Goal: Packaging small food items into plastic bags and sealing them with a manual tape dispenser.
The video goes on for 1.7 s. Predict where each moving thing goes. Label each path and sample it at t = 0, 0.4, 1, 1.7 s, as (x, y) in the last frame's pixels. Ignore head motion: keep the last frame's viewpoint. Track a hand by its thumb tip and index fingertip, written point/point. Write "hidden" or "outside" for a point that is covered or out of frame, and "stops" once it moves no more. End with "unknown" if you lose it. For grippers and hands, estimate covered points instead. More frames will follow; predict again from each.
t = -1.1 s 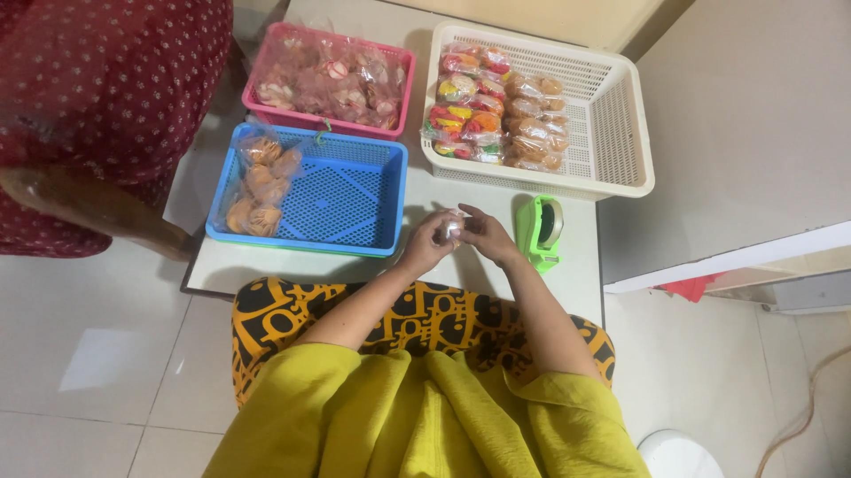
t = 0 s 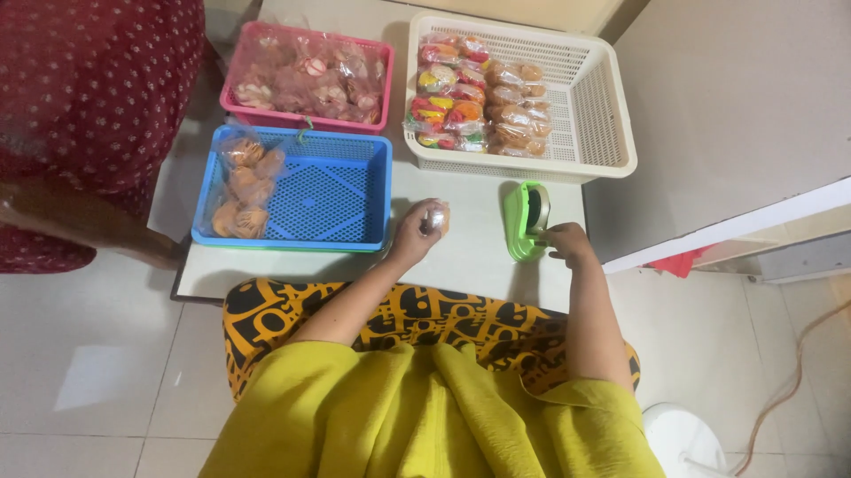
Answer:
right hand: (538, 235)/(544, 234) (541, 238)/(545, 238) (542, 249)/(545, 250) (540, 272)/(538, 268)

